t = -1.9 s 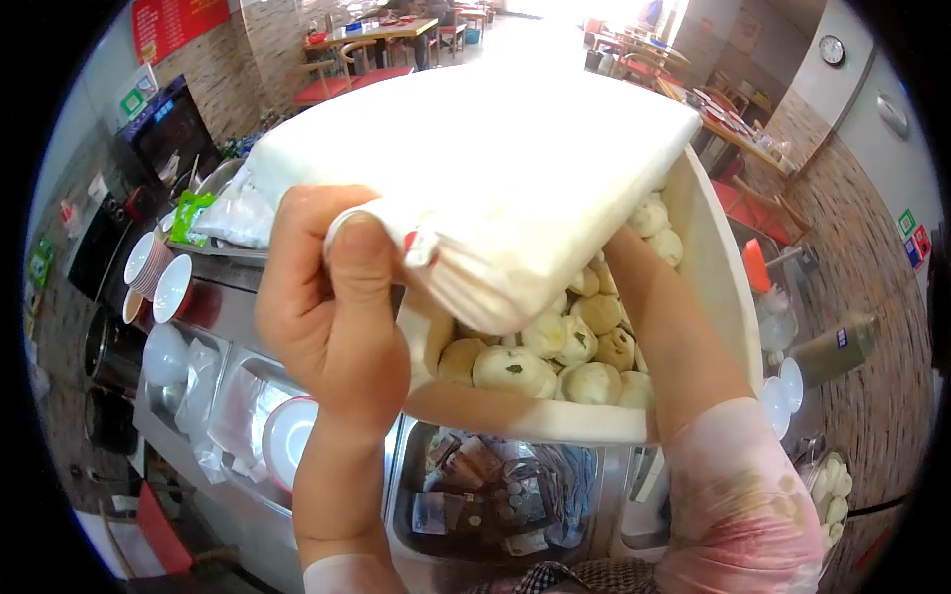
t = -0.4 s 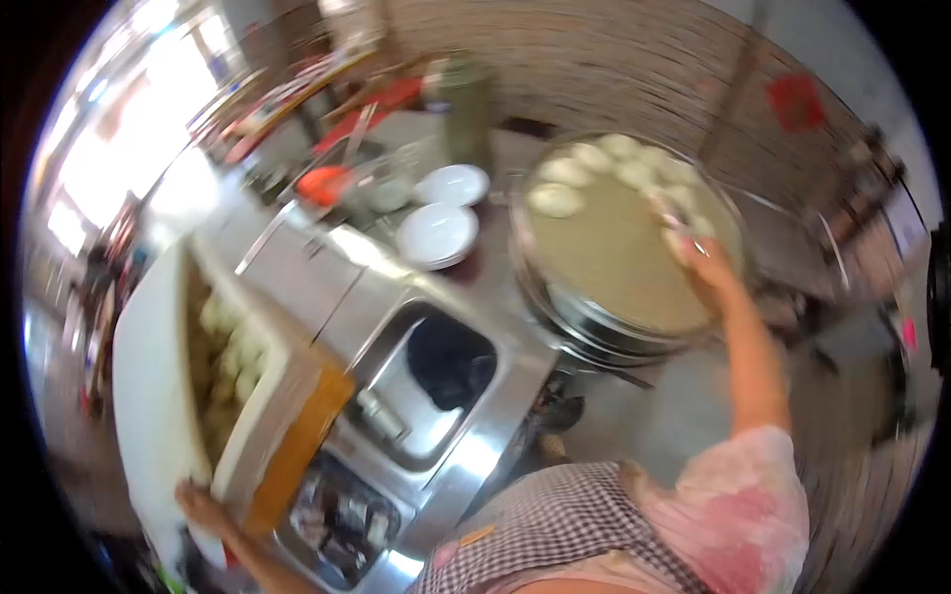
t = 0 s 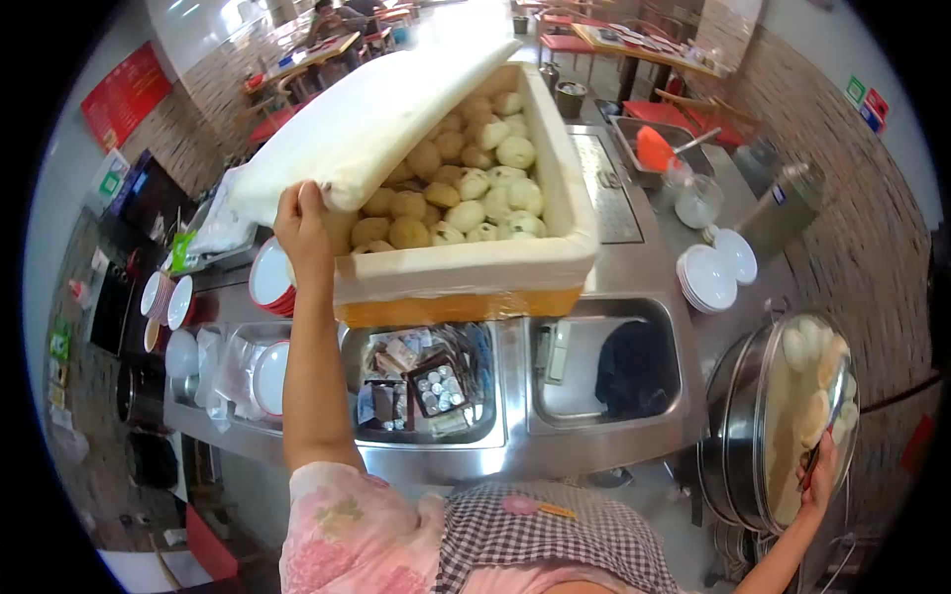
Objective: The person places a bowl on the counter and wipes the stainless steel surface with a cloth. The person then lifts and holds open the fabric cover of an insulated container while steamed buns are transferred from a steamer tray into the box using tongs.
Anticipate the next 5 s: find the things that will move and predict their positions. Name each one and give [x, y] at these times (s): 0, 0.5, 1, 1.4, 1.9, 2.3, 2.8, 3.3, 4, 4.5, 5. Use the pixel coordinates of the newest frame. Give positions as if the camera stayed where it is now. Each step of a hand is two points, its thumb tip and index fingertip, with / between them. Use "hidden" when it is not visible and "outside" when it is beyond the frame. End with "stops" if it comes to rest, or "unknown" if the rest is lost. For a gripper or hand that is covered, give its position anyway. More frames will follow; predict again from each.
white fabric-covered box lid: [371, 126] [294, 129] [294, 140] [390, 121] [441, 118] [419, 116] [379, 106] [293, 106] [317, 108] [279, 126] [271, 145]
metal tongs with red handles: [829, 416] [437, 154] [643, 231] [773, 310] [831, 458] [839, 462] [812, 349] [449, 148] [531, 132] [420, 145] [437, 144]
pair of steamed buns: hidden hidden hidden [844, 443] [844, 451] [845, 460] [790, 326] hidden hidden hidden hidden
pair of steamed buns: [822, 394] [431, 162] hidden hidden hidden hidden hidden hidden hidden hidden hidden
left hand: [312, 184]/[320, 187] [279, 179]/[284, 181] [307, 209]/[305, 205] [308, 204]/[313, 202] [355, 213]/[350, 226] [343, 213]/[339, 215] [317, 157]/[324, 159] [259, 121]/[270, 119] [261, 149]/[274, 146] [226, 157]/[234, 149] [211, 178]/[218, 164]
right hand: [828, 430]/[816, 431] [434, 148]/[441, 164] [433, 161]/[449, 142] [766, 351]/[783, 343] [818, 475]/[828, 486] [833, 472]/[824, 480] [814, 387]/[801, 392] [424, 126]/[436, 135] [554, 165]/[560, 145] [449, 136]/[434, 125] [416, 126]/[418, 109]

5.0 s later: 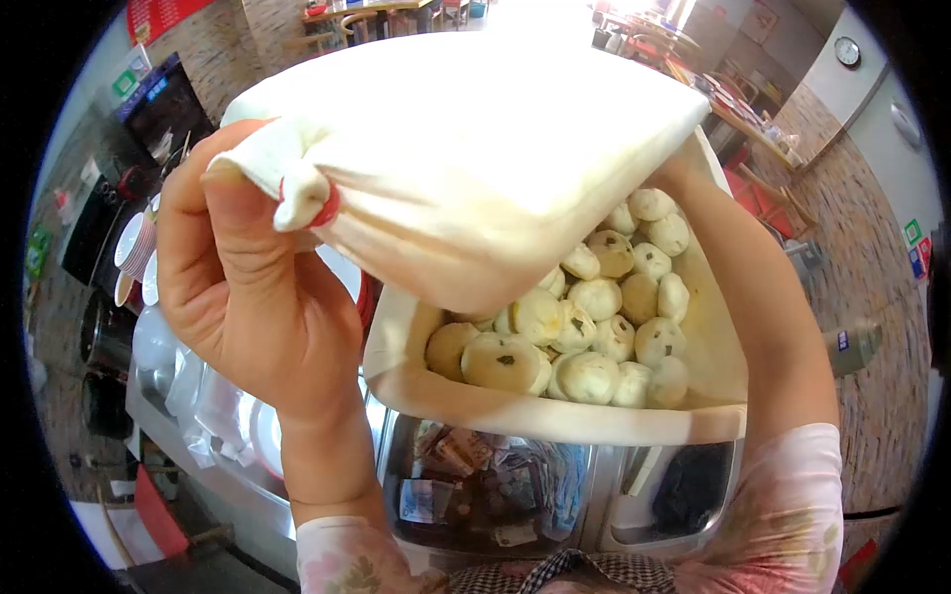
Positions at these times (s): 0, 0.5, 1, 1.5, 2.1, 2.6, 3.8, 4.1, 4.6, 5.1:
white fabric-covered box lid: [475, 148] [520, 139] [494, 150] [483, 144] [466, 176] [431, 190] [455, 176] [459, 175] [508, 141] [664, 200]
metal tongs with red handles: [616, 206] [629, 209] [644, 205] [662, 200] hidden hidden hidden hidden [595, 246] [833, 482]
left hand: [213, 195]/[250, 136] [266, 191]/[290, 149] [305, 202]/[319, 148] [272, 189]/[316, 139] [269, 207]/[288, 147] [287, 217]/[287, 153] [240, 205]/[256, 155] [232, 208]/[248, 158] [271, 178]/[293, 140] [534, 337]/[521, 311]
right hand: [587, 160]/[589, 135] [623, 206]/[625, 181] [591, 185]/[589, 167] [662, 219]/[670, 198] [589, 203]/[587, 168] [572, 197]/[572, 166] [574, 201]/[585, 179] [625, 177]/[637, 180] [639, 261]/[645, 219] [814, 524]/[817, 509]

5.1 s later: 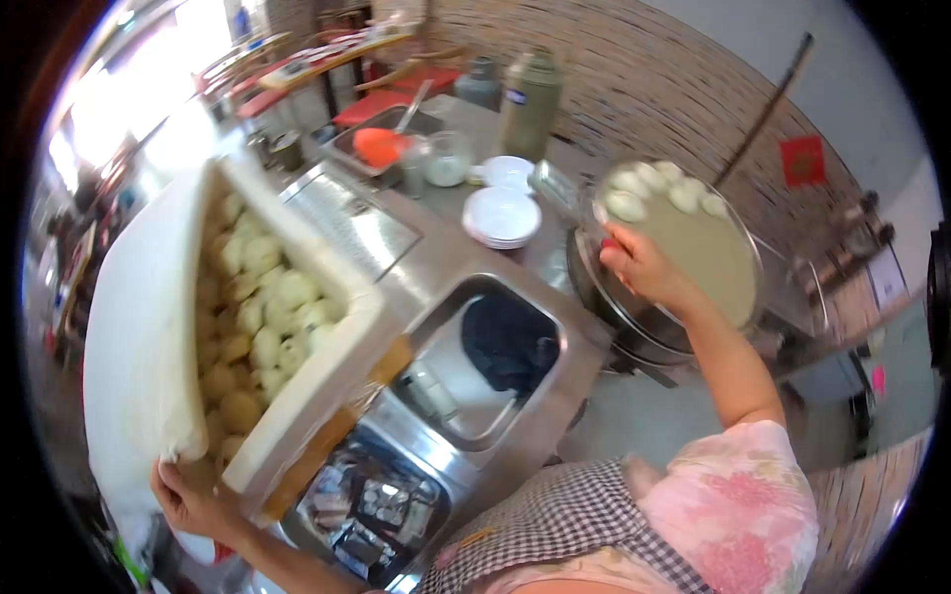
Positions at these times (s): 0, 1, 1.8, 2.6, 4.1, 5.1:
white fabric-covered box lid: [141, 342] [162, 337] [144, 371] [163, 304] [142, 336] [86, 431]
metal tongs with red handles: [572, 205] [699, 206] [255, 311] [663, 173] [658, 205] [401, 239]
clump of steamed buns: [649, 181] [649, 181] hidden [646, 183] [635, 200] hidden
left hand: [157, 466]/[159, 457] [197, 455]/[189, 446] [197, 444]/[199, 444] [185, 447]/[181, 448] [158, 446]/[162, 443] [138, 475]/[137, 471]
right hand: [604, 254]/[600, 236] [711, 221]/[705, 223] [301, 296]/[279, 274] [667, 194]/[682, 186] [674, 215]/[671, 229] [204, 341]/[206, 313]

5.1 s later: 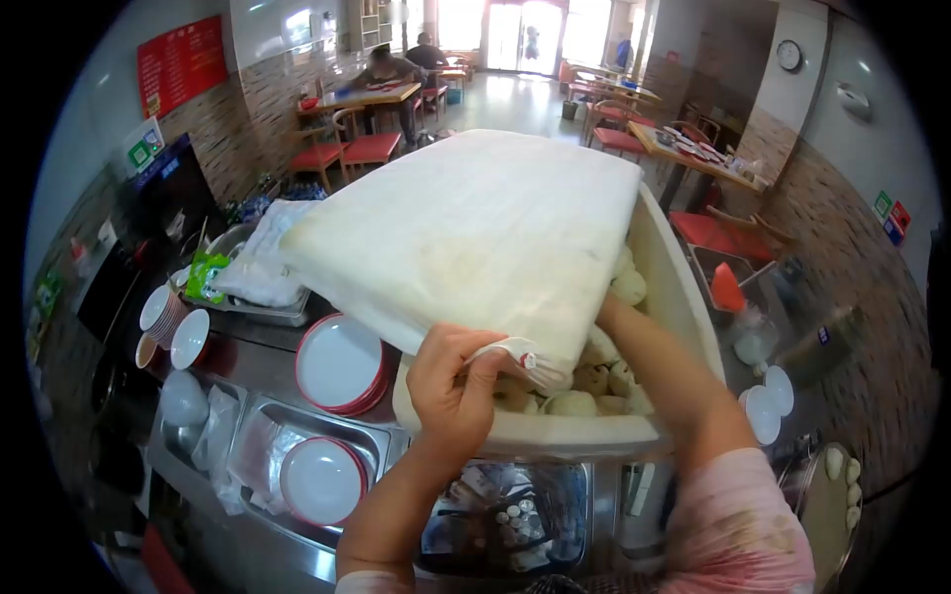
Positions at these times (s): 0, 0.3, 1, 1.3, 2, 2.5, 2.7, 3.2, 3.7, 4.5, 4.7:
white fabric-covered box lid: [475, 238] [485, 237] [517, 252] [515, 249] [514, 227] [514, 224] [500, 237] [511, 245] [517, 244] [506, 233] [503, 239]
metal tongs with red handles: [763, 394] [711, 347] [863, 507] [856, 517] [846, 483] [859, 528] [854, 528] hidden [852, 526] [834, 527] [837, 514]
white steamed bun: [834, 463] [834, 463] [834, 463] [834, 463] [840, 465] [820, 490] stops
white steamed bun: [853, 517] [853, 517] [853, 517] [853, 517] [853, 517] [858, 515] [853, 515] [855, 521] [849, 519] [823, 515] [824, 518]
left hand: [503, 347]/[499, 339] [552, 364]/[546, 359] [676, 410]/[664, 411] [677, 406]/[664, 407] [667, 399]/[648, 388] [665, 396]/[645, 384] [637, 396]/[624, 383] [679, 405]/[663, 399] [682, 404]/[667, 399] [670, 391]/[646, 383] [667, 393]/[647, 387]
right hand: [552, 294]/[569, 279] [731, 392]/[749, 348] [849, 531]/[856, 524] [844, 537]/[847, 534] [834, 511]/[852, 494] unknown

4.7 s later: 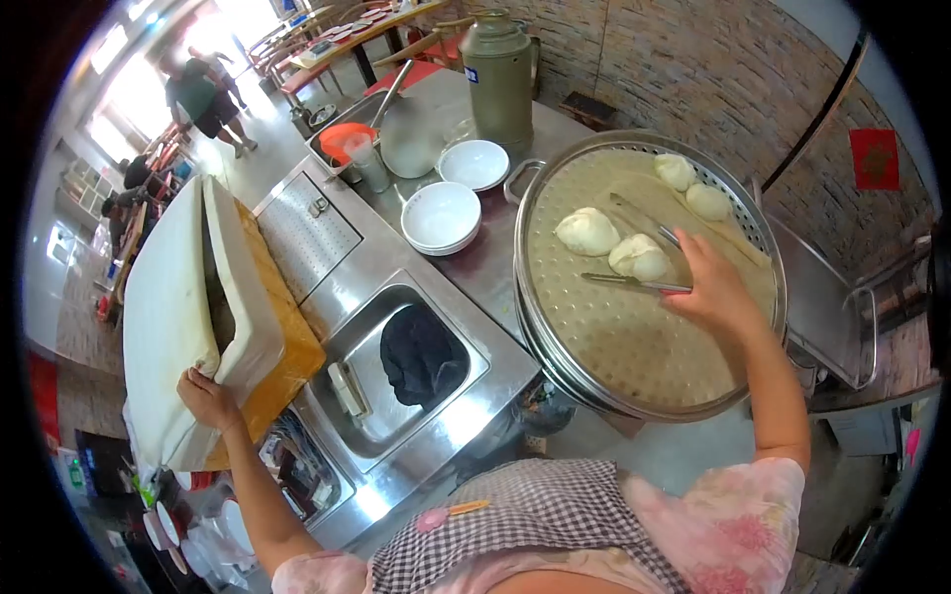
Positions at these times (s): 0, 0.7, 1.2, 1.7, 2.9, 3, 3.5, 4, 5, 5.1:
white fabric-covered box lid: [166, 324] [179, 317] [196, 323] [196, 323] [196, 323] [196, 323] [196, 323] [196, 323] [186, 326] [187, 325]
metal tongs with red handles: [642, 249] [468, 242] [276, 383] [276, 429] [680, 285] [718, 298] [766, 337] [702, 278] [478, 181] [383, 185]
red-rimmed white plate: [178, 473] [178, 473] [178, 473] [178, 473] [188, 507] [237, 478] [318, 255] [311, 253] stops
white steamed bun: [587, 232] [587, 232] [587, 232] [587, 232] [587, 232] [587, 232] [587, 232] [587, 232] [450, 160] [364, 184]
white steamed bun: [639, 257] [639, 257] [639, 257] [639, 257] [639, 257] [639, 257] [639, 257] [639, 257] [491, 186] [390, 183]
right hand: [672, 299]/[681, 233] [513, 371]/[505, 303] [298, 442]/[318, 400] [277, 467]/[287, 409] [654, 345]/[674, 311] [678, 346]/[692, 312] [736, 402]/[766, 362] [700, 337]/[732, 282] [511, 204]/[507, 175] [414, 206]/[413, 177]

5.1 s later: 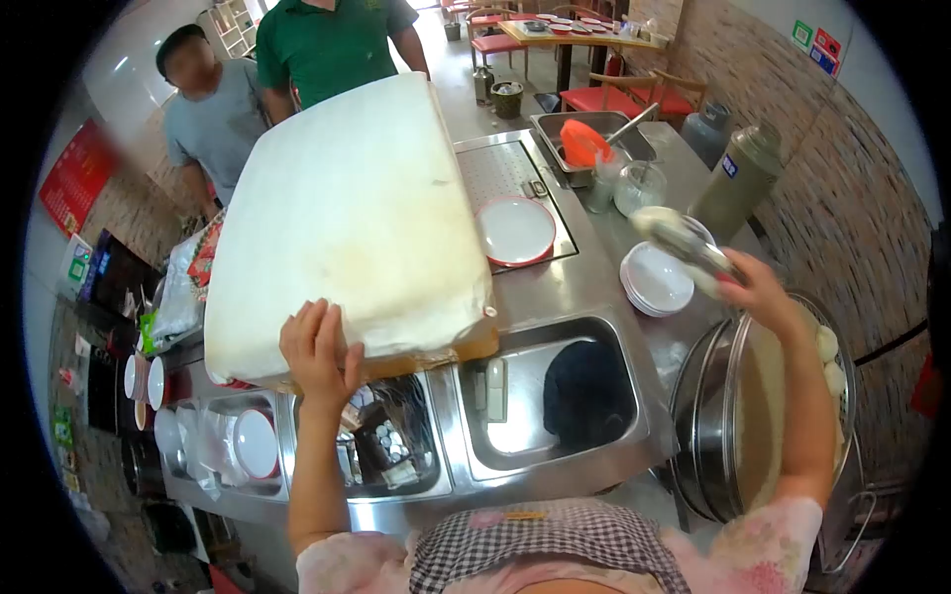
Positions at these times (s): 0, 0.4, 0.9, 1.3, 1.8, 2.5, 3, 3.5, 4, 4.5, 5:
white fabric-covered box lid: [349, 226] [355, 223] [354, 220] [356, 206] [341, 211] [349, 232] [355, 232] [359, 218] [348, 220] [284, 229] [286, 255]
metal tongs with red handles: [695, 249] [520, 208] [664, 211] [841, 381] [838, 381] [707, 241] [532, 241] [822, 293] [837, 386] [819, 264] [388, 257]
white steamed bun: [655, 224] [503, 207] [509, 209] [509, 209] [509, 209] [509, 209] [509, 209] [509, 209] [509, 209] [509, 209] hidden
white steamed bun: [692, 248] [531, 216] [543, 226] [543, 226] [543, 226] [543, 226] [543, 226] [543, 226] [543, 226] [543, 226] hidden
white steamed bun: [825, 343] [825, 343] [825, 343] [825, 344] [825, 341] [678, 217] [513, 239] [514, 239] [514, 239] [514, 239] hidden
white steamed bun: [834, 377] [834, 377] [834, 377] [834, 377] [834, 377] [834, 377] [834, 377] [842, 369] [850, 362] [810, 229] [367, 267]
left hand: [355, 340]/[334, 307] [378, 352]/[336, 323] [364, 344]/[336, 336] [357, 344]/[335, 331] [337, 337]/[327, 326] [361, 340]/[340, 336] [361, 343]/[340, 335] [362, 343]/[341, 335] [350, 337]/[338, 336] [189, 334]/[188, 340] [189, 339]/[188, 343]
right hand: [721, 292]/[720, 261] [543, 235]/[554, 211] [662, 247]/[689, 202] [832, 402]/[857, 399] [840, 418]/[836, 415] [742, 292]/[731, 268] [553, 272]/[565, 242] [803, 312]/[831, 304] [842, 389]/[829, 391] [821, 317]/[822, 300] [428, 262]/[412, 224]

